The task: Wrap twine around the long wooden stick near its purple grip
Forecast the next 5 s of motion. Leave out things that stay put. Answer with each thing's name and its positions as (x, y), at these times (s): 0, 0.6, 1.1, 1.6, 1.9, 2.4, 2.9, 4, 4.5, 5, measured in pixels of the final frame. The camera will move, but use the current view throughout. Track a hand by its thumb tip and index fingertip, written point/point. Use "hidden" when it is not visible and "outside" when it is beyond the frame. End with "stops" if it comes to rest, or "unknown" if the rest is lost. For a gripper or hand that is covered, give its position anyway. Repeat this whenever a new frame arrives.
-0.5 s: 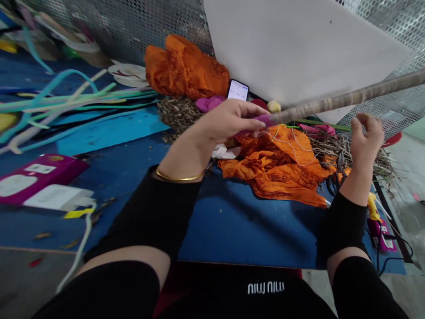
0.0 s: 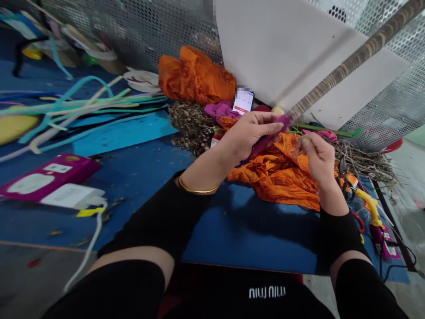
long wooden stick with purple grip: (335, 78) (342, 103) (341, 116) (339, 138) (343, 140) (341, 145) (341, 153) (308, 131) (336, 111) (334, 97)
thin beige twine: (301, 145) (308, 146) (313, 131) (303, 136) (306, 134) (304, 135) (304, 141) hidden (314, 142) (313, 133)
left hand: (290, 129)/(288, 128) (295, 144)/(298, 138) (287, 145)/(291, 138) (288, 152)/(290, 149) (288, 153)/(291, 147) (285, 153)/(291, 145) (289, 156)/(297, 152) (242, 123)/(248, 116) (284, 138)/(289, 128) (288, 135)/(291, 132)
right hand: (302, 139)/(296, 151) (321, 130)/(311, 147) (303, 142)/(297, 153) (305, 140)/(293, 147) (308, 134)/(295, 140) (304, 133)/(295, 141) (302, 134)/(297, 145) unknown

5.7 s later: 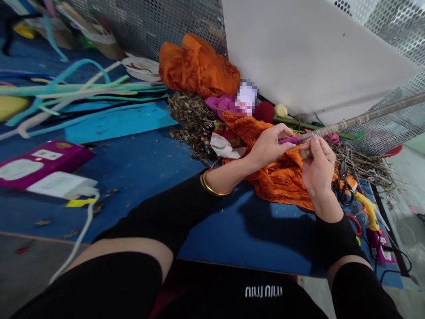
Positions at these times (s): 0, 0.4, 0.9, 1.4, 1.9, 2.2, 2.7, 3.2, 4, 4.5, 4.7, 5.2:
long wooden stick with purple grip: (349, 123) (343, 130) (348, 145) (344, 153) (345, 157) (345, 161) (328, 137) (306, 135) (348, 116) (339, 90) (341, 107) (342, 113)
thin beige twine: (306, 152) (319, 133) (311, 136) (307, 138) (305, 140) (305, 143) (346, 145) (381, 157) (333, 137) (322, 130) (307, 146) (305, 153)
left hand: (295, 146)/(292, 138) (289, 144)/(290, 136) (289, 149)/(291, 142) (288, 151)/(292, 145) (295, 150)/(298, 150) (297, 153)/(303, 151) (284, 136)/(291, 130) (260, 121)/(258, 114) (290, 141)/(294, 133) (291, 133)/(294, 127) (297, 150)/(298, 142) (298, 149)/(295, 144)
right hand: (315, 134)/(304, 149) (312, 138)/(302, 150) (314, 135)/(302, 143) (310, 132)/(300, 142) (306, 133)/(299, 144) (305, 133)/(301, 147) (351, 129)/(347, 141) (388, 136)/(386, 147) (331, 129)/(330, 128) (316, 139)/(305, 148) (318, 132)/(306, 145) (312, 134)/(303, 150)

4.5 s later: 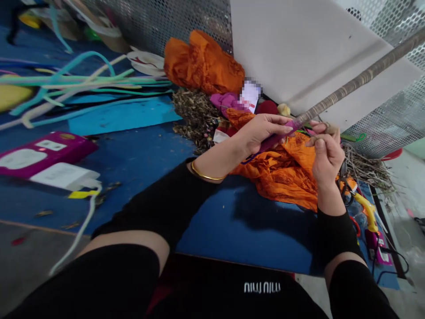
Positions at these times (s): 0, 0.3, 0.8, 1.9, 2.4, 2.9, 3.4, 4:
long wooden stick with purple grip: (342, 92) (343, 109) (345, 115) (344, 139) (342, 154) (347, 154) (306, 130) (288, 111)
thin beige twine: (325, 131) (309, 147) (308, 152) (312, 135) (305, 136) (315, 133) (388, 157) (363, 159)
left hand: (294, 133)/(296, 128) (299, 150)/(301, 142) (300, 149)/(297, 144) (291, 147)/(294, 142) (290, 152)/(294, 144) (289, 148)/(296, 143) (262, 121)/(269, 115) (236, 99)/(241, 95)
right hand: (319, 139)/(307, 148) (321, 133)/(308, 146) (316, 134)/(305, 150) (314, 140)/(301, 145) (308, 133)/(298, 139) (315, 130)/(309, 139) (393, 145)/(394, 149) (361, 152)/(365, 156)

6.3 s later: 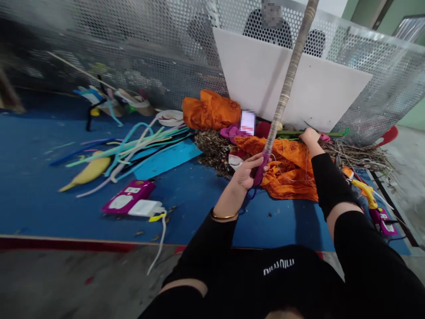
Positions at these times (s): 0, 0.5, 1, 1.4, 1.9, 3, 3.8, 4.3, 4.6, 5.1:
long wooden stick with purple grip: (287, 89) (294, 86) (299, 87) (312, 94) (322, 125) (329, 167) (329, 178) (324, 182) (304, 170) (284, 162)
thin beige twine: (302, 135) (326, 98) (326, 131) (327, 166) (294, 188) (292, 190) (281, 179) (282, 183) (314, 177) (368, 151)
left hand: (266, 160)/(265, 156) (269, 160)/(269, 156) (272, 160)/(272, 157) (279, 167)/(278, 162) (282, 183)/(281, 175) (283, 194)/(285, 188) (279, 196)/(277, 194) (277, 193)/(282, 190) (261, 186)/(267, 178) (229, 178)/(233, 169)
right hand: (298, 135)/(304, 134) (334, 87)/(326, 90) unknown

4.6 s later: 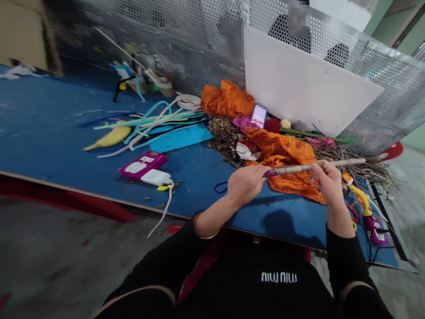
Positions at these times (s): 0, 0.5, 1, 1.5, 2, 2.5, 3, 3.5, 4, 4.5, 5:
long wooden stick with purple grip: (305, 167) (288, 158) (288, 144) (273, 140) (312, 99) (333, 84) (320, 101) (322, 110) (323, 114) (324, 113) (327, 121)
thin beige twine: (314, 175) (369, 159) (358, 149) (387, 156) (379, 155) (287, 148) (302, 147) (296, 150) (295, 147) (292, 149) (292, 142)
left hand: (263, 176)/(269, 170) (234, 163)/(240, 157) (229, 148)/(233, 143) (214, 145)/(218, 141) (257, 147)/(254, 139) (288, 139)/(284, 136) (292, 148)/(292, 142) (293, 148)/(291, 144) (288, 149)/(288, 148) (288, 144)/(291, 144) (285, 146)/(288, 144)
right hand: (311, 165)/(313, 173) (370, 150)/(369, 156) (363, 138)/(362, 148) (391, 149)/(381, 158) (373, 148)/(379, 146) (287, 146)/(283, 147) (310, 138)/(302, 151) (302, 143)/(294, 155) (293, 150)/(289, 156) stops

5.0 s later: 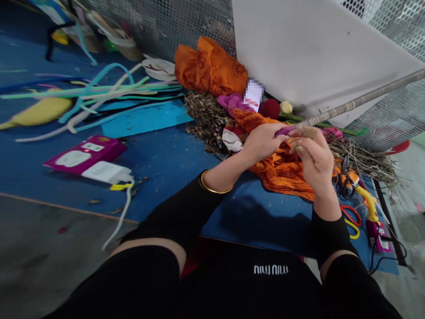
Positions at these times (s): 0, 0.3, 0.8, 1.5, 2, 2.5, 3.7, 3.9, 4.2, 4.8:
long wooden stick with purple grip: (345, 108) (346, 122) (346, 138) (351, 136) (300, 116) (310, 141) (343, 85) (343, 91) (344, 99) (339, 107)
thin beige twine: (297, 136) (311, 136) (305, 132) (321, 133) (384, 144) (389, 152) (314, 134) (311, 142) (311, 147) (314, 132)
left hand: (286, 138)/(290, 135) (288, 143)/(289, 144) (289, 148)/(290, 141) (283, 139)/(288, 134) (239, 112)/(245, 104) (229, 126)/(238, 118) (297, 135)/(294, 134) (299, 145)/(296, 137) (299, 143)/(293, 135) (291, 142)/(290, 138)
right hand: (297, 145)/(291, 155) (314, 137)/(302, 148) (309, 130)/(300, 143) (329, 125)/(319, 138) (403, 140)/(392, 152) (408, 144)/(394, 152) (329, 134)/(311, 145) (323, 128)/(312, 144) (318, 129)/(307, 146) (309, 140)/(300, 148)

